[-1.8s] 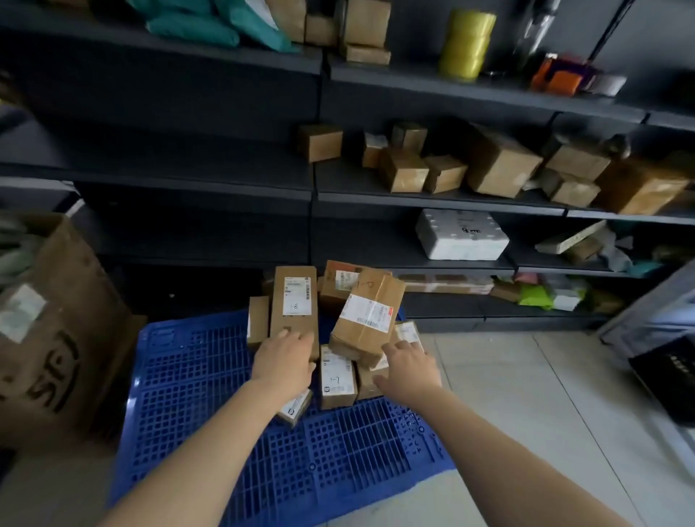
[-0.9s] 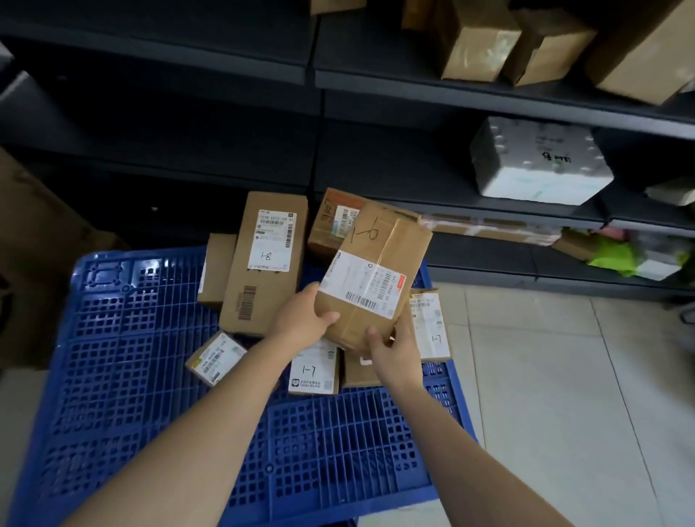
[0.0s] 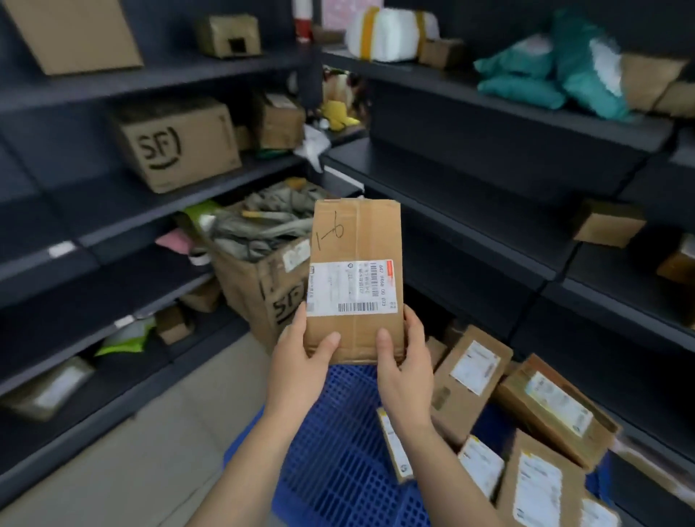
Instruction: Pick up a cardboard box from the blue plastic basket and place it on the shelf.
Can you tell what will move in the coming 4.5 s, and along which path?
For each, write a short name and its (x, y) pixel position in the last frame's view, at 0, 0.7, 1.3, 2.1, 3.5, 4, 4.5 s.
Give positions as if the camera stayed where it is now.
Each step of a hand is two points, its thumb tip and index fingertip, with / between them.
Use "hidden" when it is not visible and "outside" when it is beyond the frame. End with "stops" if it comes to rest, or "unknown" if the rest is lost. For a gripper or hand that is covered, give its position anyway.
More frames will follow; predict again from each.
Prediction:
taped cardboard box marked 1-6: (355, 279) outside outside outside outside outside hidden
left hand: (335, 329)/(309, 293) outside outside outside outside outside (165, 245)/(180, 218)
right hand: (379, 329)/(402, 302) outside outside outside outside (31, 165)/(59, 129) (210, 284)/(251, 247)

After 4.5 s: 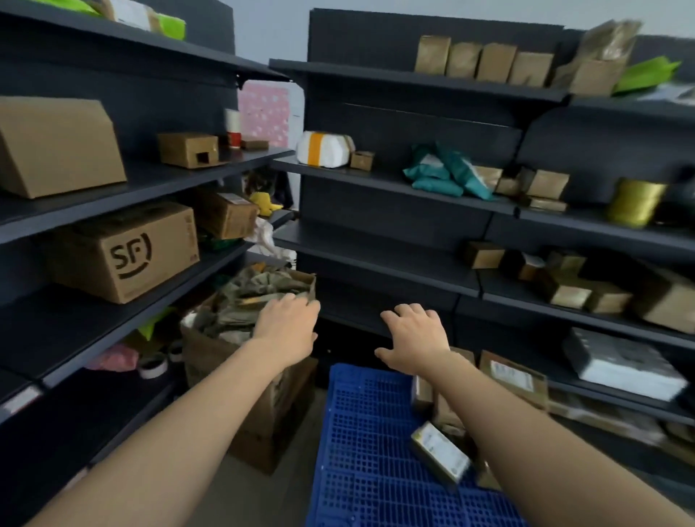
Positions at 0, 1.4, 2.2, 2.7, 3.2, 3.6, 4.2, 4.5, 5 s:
medium cardboard box marked 1-8: (448, 411) (448, 411) (564, 427) (581, 401) (578, 372) (525, 371) (328, 416) (172, 488) outside
left hand: (321, 326)/(318, 304) (537, 439)/(527, 432) (534, 453)/(523, 448) (539, 436)/(528, 418) (531, 406)/(513, 382) (506, 406)/(483, 381) (345, 489)/(302, 465) outside outside
right hand: (372, 345)/(382, 311) (585, 460)/(588, 449) (566, 467)/(568, 467) (581, 448)/(578, 437) (573, 409)/(570, 392) (543, 394)/(533, 373) (390, 436)/(374, 394) (251, 500)/(243, 441) outside

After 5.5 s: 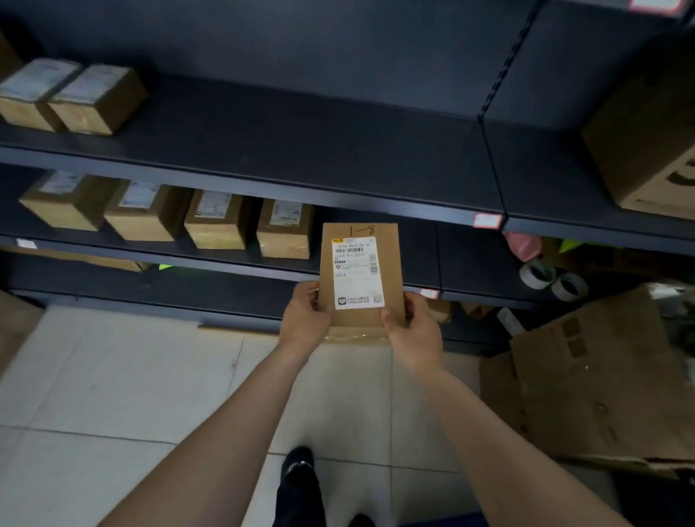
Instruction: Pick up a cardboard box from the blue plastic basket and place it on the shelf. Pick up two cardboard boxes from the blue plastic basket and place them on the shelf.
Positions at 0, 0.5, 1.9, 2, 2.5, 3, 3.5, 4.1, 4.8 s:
medium cardboard box marked 1-8: (362, 279) (346, 247) (335, 243) stops
left hand: (332, 305)/(320, 284) (326, 265)/(328, 244) (321, 258)/(320, 244) (323, 264)/(323, 248) (376, 302)/(382, 282) outside unknown
right hand: (384, 309)/(394, 292) (355, 270)/(363, 254) (361, 263)/(374, 248) (366, 269)/(380, 250) (441, 343)/(465, 312) outside unknown

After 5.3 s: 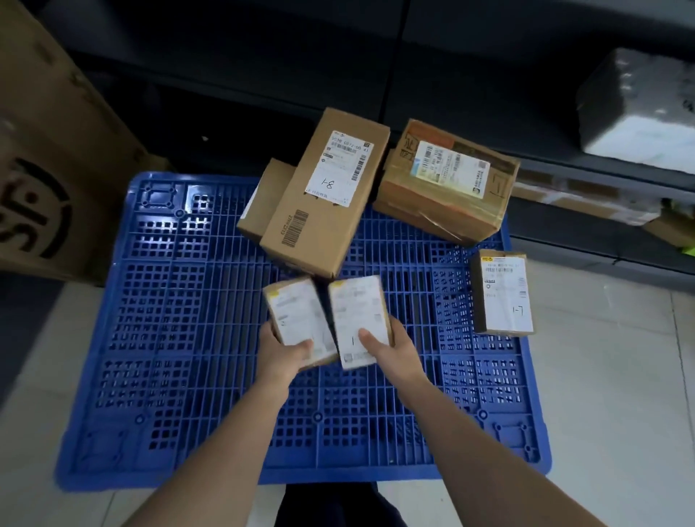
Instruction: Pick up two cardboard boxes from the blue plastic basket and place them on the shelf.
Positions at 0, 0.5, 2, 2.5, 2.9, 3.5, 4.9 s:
small cardboard box marked 1-7: (300, 321) (298, 361) hidden hidden hidden hidden hidden
small cardboard box marked 1-7: (359, 319) (356, 344) hidden hidden hidden hidden hidden
left hand: (311, 341)/(285, 324) (305, 371)/(272, 350) unknown
right hand: (360, 330)/(376, 314) (366, 358)/(378, 329) unknown

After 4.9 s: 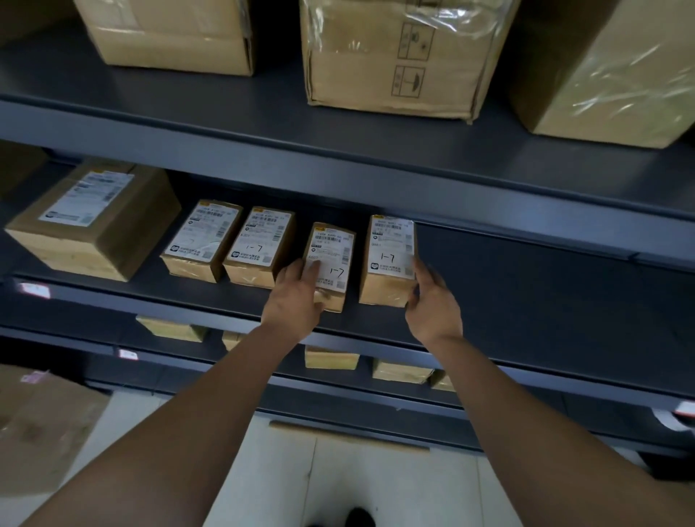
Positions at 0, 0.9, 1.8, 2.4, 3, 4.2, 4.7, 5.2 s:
left hand: (323, 298)/(315, 254) (615, 503)/(634, 434) unknown
right hand: (414, 294)/(415, 252) outside unknown

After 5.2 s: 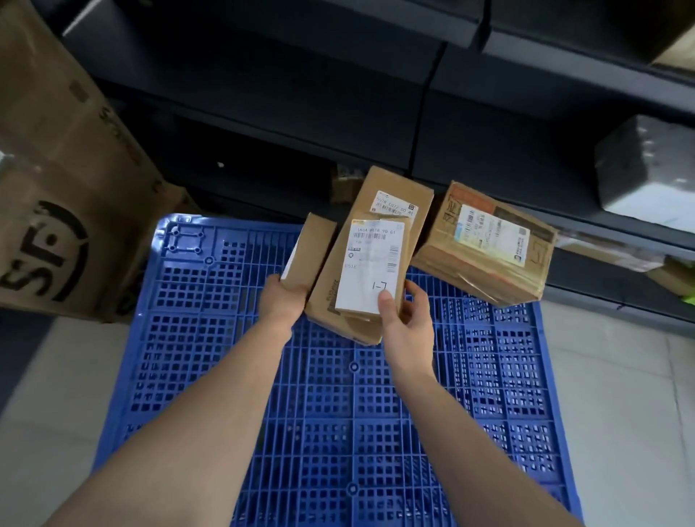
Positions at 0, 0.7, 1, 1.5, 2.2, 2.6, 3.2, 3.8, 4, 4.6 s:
small cardboard box marked 1-7: (371, 265) (361, 256) (354, 258) (331, 264) outside hidden hidden hidden hidden hidden
small cardboard box marked 1-7: (307, 252) (317, 258) (296, 248) (264, 251) outside hidden hidden hidden hidden hidden
left hand: (306, 285)/(289, 279) (309, 259)/(303, 273) (298, 275)/(286, 267) (235, 283)/(231, 274) unknown
right hand: (384, 291)/(402, 277) (372, 283)/(385, 269) (364, 285)/(378, 267) (342, 301)/(356, 275) outside unknown

